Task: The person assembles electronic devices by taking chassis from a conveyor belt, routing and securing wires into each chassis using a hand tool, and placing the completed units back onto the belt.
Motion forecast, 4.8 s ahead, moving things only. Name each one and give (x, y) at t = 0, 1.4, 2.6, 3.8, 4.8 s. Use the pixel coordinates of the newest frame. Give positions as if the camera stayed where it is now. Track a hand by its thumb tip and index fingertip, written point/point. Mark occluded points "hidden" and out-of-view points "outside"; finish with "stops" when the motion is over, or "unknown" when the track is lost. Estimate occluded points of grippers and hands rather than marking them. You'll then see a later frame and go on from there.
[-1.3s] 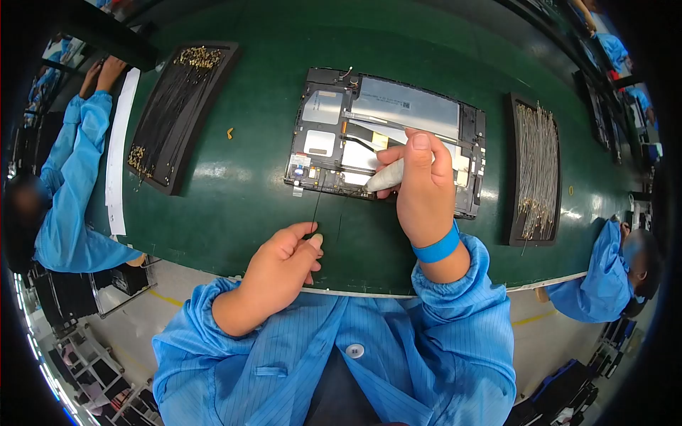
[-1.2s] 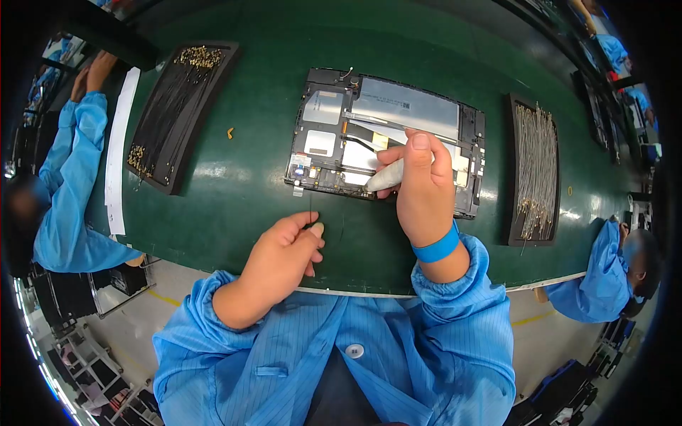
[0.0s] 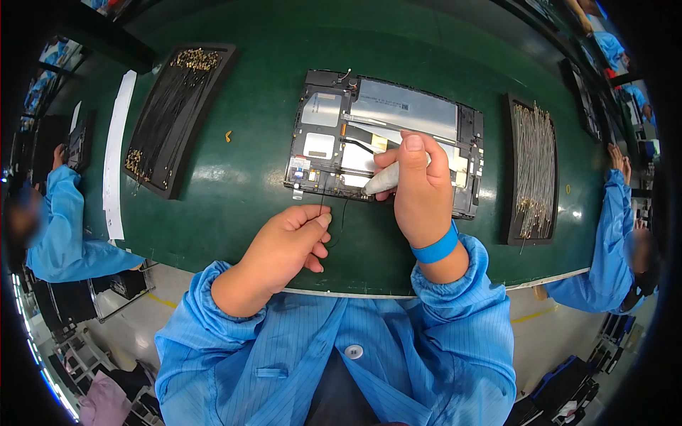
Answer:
white pointed hand tool: hidden hidden (400, 288) (452, 279) (475, 204)
thin gray wire: hidden hidden (336, 265) (357, 235) (367, 215)
left hand: (327, 218)/(330, 214) (320, 203)/(326, 215) (343, 292)/(351, 275) (418, 269)/(422, 253) (415, 212)/(422, 201)

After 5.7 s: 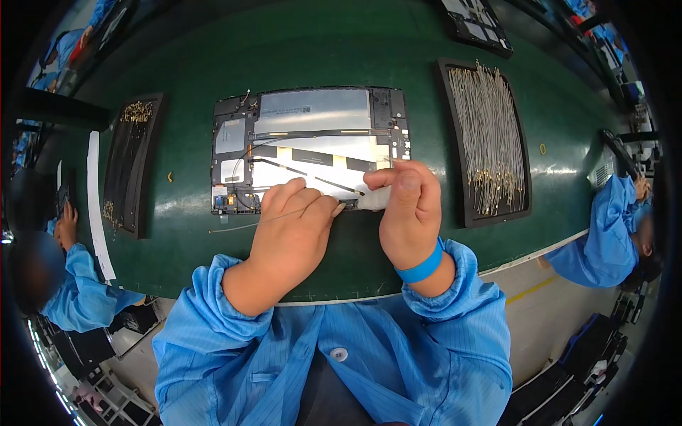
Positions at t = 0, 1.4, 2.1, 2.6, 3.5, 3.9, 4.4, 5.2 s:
open tablet chassis: (310, 150) (258, 145) (169, 30) stops
open tablet chassis: (474, 23) (474, 23) (474, 23) (474, 23) (474, 23) (474, 23) outside (222, 119)
white pointed hand tool: (378, 198) (379, 238) hidden hidden hidden (348, 199) (361, 31) (327, 181)
left hand: (329, 215)/(332, 202) (164, 169)/(172, 161) (164, 146)/(172, 149) (200, 165)/(199, 165) (193, 148)/(191, 150) (202, 147)/(196, 148) (210, 146)/(198, 142) (196, 185)/(213, 158)
right hand: (396, 180)/(392, 164) (371, 163)/(354, 182) (149, 376)/(175, 363) (202, 403)/(219, 383) (206, 386)/(230, 376) (324, 128)/(320, 153) outside/(364, 9) (247, 282)/(251, 277)

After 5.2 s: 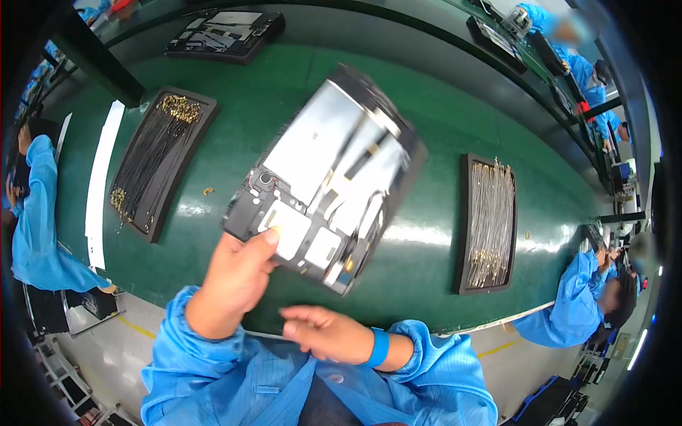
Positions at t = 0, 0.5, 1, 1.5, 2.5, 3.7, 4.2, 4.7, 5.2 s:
open tablet chassis: (325, 181) (347, 238) stops
white pointed hand tool: (369, 245) (322, 356) (314, 350) (316, 333) (329, 344) (332, 296) (330, 302) (332, 281) (332, 281)
thin black wire: hidden hidden hidden (154, 146) (231, 301) (238, 288) (241, 288) (269, 299) (296, 308)
left hand: (275, 229)/(287, 203) (160, 162)/(149, 156) (147, 165)/(141, 166) (141, 167)/(138, 164) (294, 318)/(297, 307) (300, 294)/(304, 287) (293, 298)/(304, 286) (239, 271)/(248, 274) (275, 319)/(276, 305)
right hand: (289, 320)/(279, 313) (272, 333)/(268, 334) (271, 324)/(267, 325) (277, 305)/(276, 310) (315, 305)/(303, 311) (348, 288)/(349, 268) (304, 289)/(314, 289) (353, 251)/(342, 240) (353, 255)/(344, 240)

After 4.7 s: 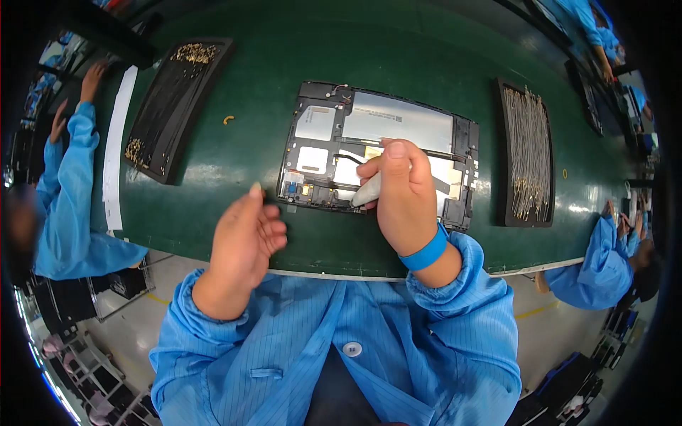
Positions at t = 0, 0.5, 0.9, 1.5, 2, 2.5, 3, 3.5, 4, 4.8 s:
white pointed hand tool: (370, 190) (370, 189) (374, 195) (496, 218) (524, 237) (552, 258) (439, 284) (466, 219) (459, 218) (459, 217)
thin black wire: (296, 223) (328, 235) (312, 214) hidden hidden hidden hidden hidden hidden hidden
thin gray wire: hidden hidden hidden hidden hidden (553, 201) (403, 246) (354, 211) stops
left hand: (261, 193)/(272, 199) (304, 247)/(304, 235) (317, 229)/(318, 219) (299, 205)/(317, 216) (299, 206)/(317, 215) (346, 242)/(346, 222) (384, 252)/(396, 239) (405, 222)/(410, 212) unknown
right hand: (392, 145)/(378, 144) (393, 150)/(380, 143) (350, 154)/(346, 152) (507, 170)/(498, 168) (538, 203)/(537, 205) (542, 237)/(540, 235) (432, 241)/(418, 248) (502, 211)/(493, 187) (490, 211)/(482, 191) (491, 211)/(481, 190)

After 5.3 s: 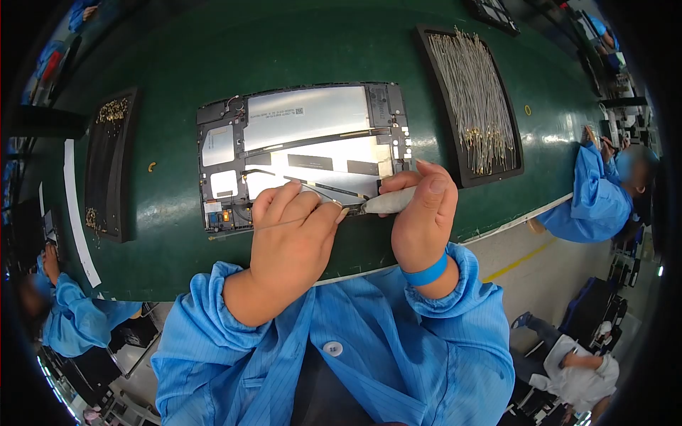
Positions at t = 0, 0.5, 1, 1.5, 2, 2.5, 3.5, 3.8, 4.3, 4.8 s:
open tablet chassis: (304, 155) (304, 155) (304, 155) (280, 157) outside stops
white pointed hand tool: (391, 201) (382, 207) (412, 202) (406, 251) (292, 60) (255, 215) (266, 201) stops
left hand: (332, 220)/(335, 208) (333, 218)/(332, 209) (264, 195)/(265, 186) (169, 170)/(184, 170) (178, 154)/(177, 147) (183, 150)/(182, 147) (249, 158)/(243, 146) stops
right hand: (431, 181)/(413, 161) (400, 192)/(396, 172) (438, 154)/(418, 148) (383, 196)/(372, 212) (268, 8)/(284, 28) (243, 163)/(245, 164) (250, 148)/(233, 164) stops

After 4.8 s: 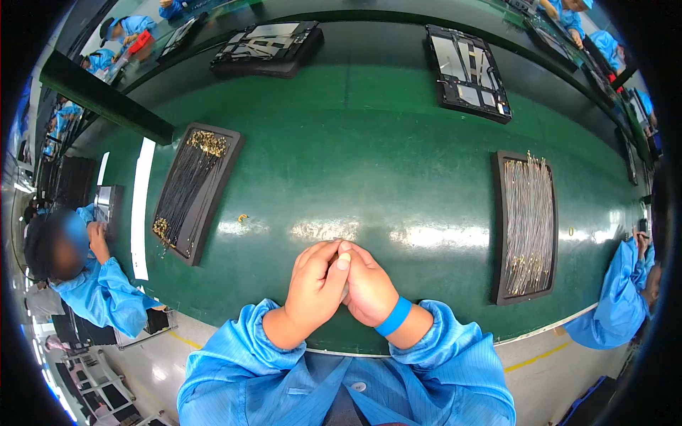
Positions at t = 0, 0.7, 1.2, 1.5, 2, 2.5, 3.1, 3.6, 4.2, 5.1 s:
white pointed hand tool: (345, 290) (349, 292) (360, 297) (365, 299) (369, 300) (365, 298) (362, 296) (361, 294) (359, 293) (352, 290)
left hand: (347, 259)/(344, 244) (352, 262)/(347, 247) (363, 267)/(357, 252) (369, 270)/(363, 254) (374, 271)/(367, 255) (371, 269)/(364, 253) (367, 267)/(360, 251) (367, 265)/(360, 250) (363, 262)/(357, 249) unknown
right hand: (346, 243)/(326, 249) (349, 246)/(329, 253) (359, 249)/(338, 256) (364, 252)/(341, 257) (368, 254)/(346, 260) (364, 252)/(342, 255) (361, 250)/(340, 255) (360, 249)/(340, 255) (357, 247)/(336, 253) (351, 246)/(331, 250)

